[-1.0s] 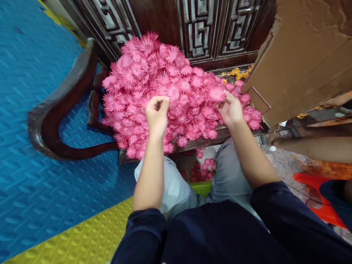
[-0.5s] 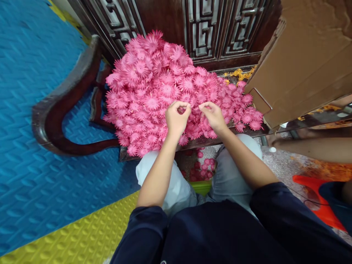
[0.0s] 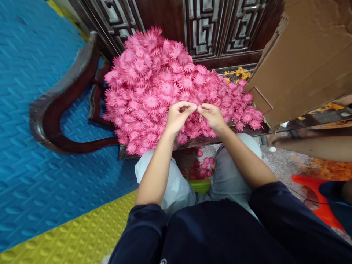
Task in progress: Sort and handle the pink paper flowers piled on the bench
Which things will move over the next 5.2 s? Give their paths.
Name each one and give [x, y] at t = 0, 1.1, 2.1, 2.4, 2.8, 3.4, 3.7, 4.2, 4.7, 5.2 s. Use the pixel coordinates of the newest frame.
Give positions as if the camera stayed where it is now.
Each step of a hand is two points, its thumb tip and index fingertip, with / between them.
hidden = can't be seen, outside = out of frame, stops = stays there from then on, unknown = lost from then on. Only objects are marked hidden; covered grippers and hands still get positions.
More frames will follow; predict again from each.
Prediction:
pink paper flower: [197, 107] [196, 109] [196, 110] [195, 110] [195, 108] [195, 108] [195, 108] [198, 107] [222, 94] [196, 107]
left hand: [198, 106]/[196, 107] [196, 107]/[193, 108] [195, 109]/[195, 111] [194, 109]/[194, 110] [195, 109]/[196, 110] [195, 109]/[197, 109] [194, 107]/[195, 109] [184, 100]/[184, 106] [146, 89]/[152, 98] [194, 99]/[193, 111]
right hand: [197, 108]/[197, 111] [196, 108]/[198, 108] [196, 110]/[198, 109] [196, 110]/[197, 110] [195, 109]/[195, 113] [195, 110]/[195, 112] [197, 108]/[197, 109] [200, 106]/[200, 108] [217, 95]/[218, 99] [197, 108]/[200, 111]

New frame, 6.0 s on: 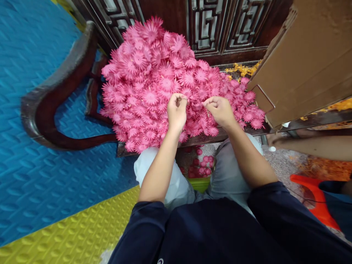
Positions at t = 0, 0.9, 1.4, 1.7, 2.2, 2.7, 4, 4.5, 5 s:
pink paper flower: hidden hidden hidden hidden hidden hidden [216, 92] [197, 107] [200, 105]
left hand: [185, 95]/[185, 100] [198, 104]/[197, 106] [190, 99]/[191, 101] [195, 103]/[193, 102] [199, 104]/[201, 100] [197, 104]/[200, 102] [196, 104]/[194, 105] [184, 102]/[190, 101] [196, 103]/[195, 106]
right hand: [202, 104]/[205, 108] [198, 104]/[200, 105] [204, 97]/[205, 103] [203, 98]/[204, 103] [207, 97]/[206, 103] [207, 96]/[207, 103] [220, 88]/[220, 94] [201, 103]/[206, 108] unknown

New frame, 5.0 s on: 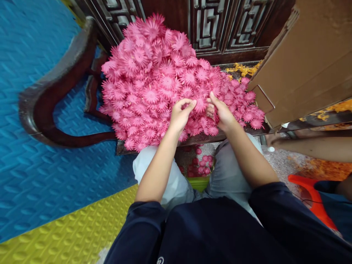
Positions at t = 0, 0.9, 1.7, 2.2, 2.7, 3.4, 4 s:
pink paper flower: [201, 104] [216, 73] [196, 99] [190, 99] hidden hidden hidden
left hand: [197, 102]/[195, 106] [189, 104]/[188, 100] [197, 99]/[198, 102] [184, 95]/[187, 99] [159, 93]/[163, 95] [160, 94]/[163, 94] [152, 79]/[154, 80]

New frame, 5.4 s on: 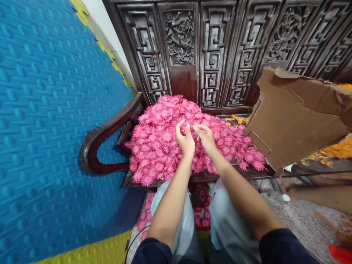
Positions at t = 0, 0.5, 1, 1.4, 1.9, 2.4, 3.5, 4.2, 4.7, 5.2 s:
pink paper flower: [192, 128] [194, 128] [197, 126] [201, 126] [196, 130] [198, 133] [202, 132] [201, 133] [201, 133] [204, 134]
left hand: [187, 126]/[185, 121] [192, 128]/[191, 127] [195, 127]/[194, 128] [200, 127]/[198, 127] [193, 130]/[194, 132] [196, 132]/[195, 133] [201, 133]/[201, 133] [200, 132]/[200, 132] [198, 131]/[199, 134] [191, 131]/[193, 135]
right hand: [193, 128]/[192, 129] [196, 127]/[195, 128] [198, 126]/[196, 125] [201, 127]/[199, 127] [198, 131]/[198, 129] [199, 135]/[199, 134] [202, 132]/[201, 131] [201, 134]/[201, 132] [203, 132]/[203, 130] [204, 133]/[204, 131]

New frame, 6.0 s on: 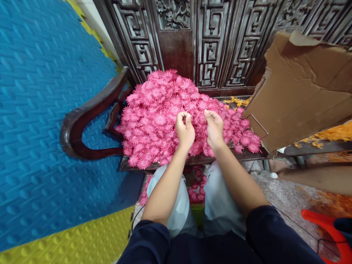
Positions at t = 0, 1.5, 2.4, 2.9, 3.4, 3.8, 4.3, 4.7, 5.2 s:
pink paper flower: [203, 114] [190, 120] [196, 116] [192, 119] [194, 120] [196, 121] [185, 113] [192, 116] [192, 118]
left hand: [190, 113]/[190, 119] [185, 116]/[185, 117] [192, 112]/[188, 112] [184, 114]/[183, 121] unknown
right hand: [202, 112]/[201, 116] [190, 120]/[192, 122] [196, 117]/[195, 116] [194, 119]/[193, 119] unknown

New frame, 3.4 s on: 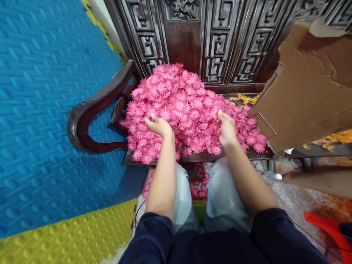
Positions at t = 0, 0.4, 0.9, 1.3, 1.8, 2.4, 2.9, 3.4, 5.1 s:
pink paper flower: [200, 117] [202, 118] [191, 109] [198, 113] [197, 115] [204, 116] [208, 114] [205, 113] [239, 105]

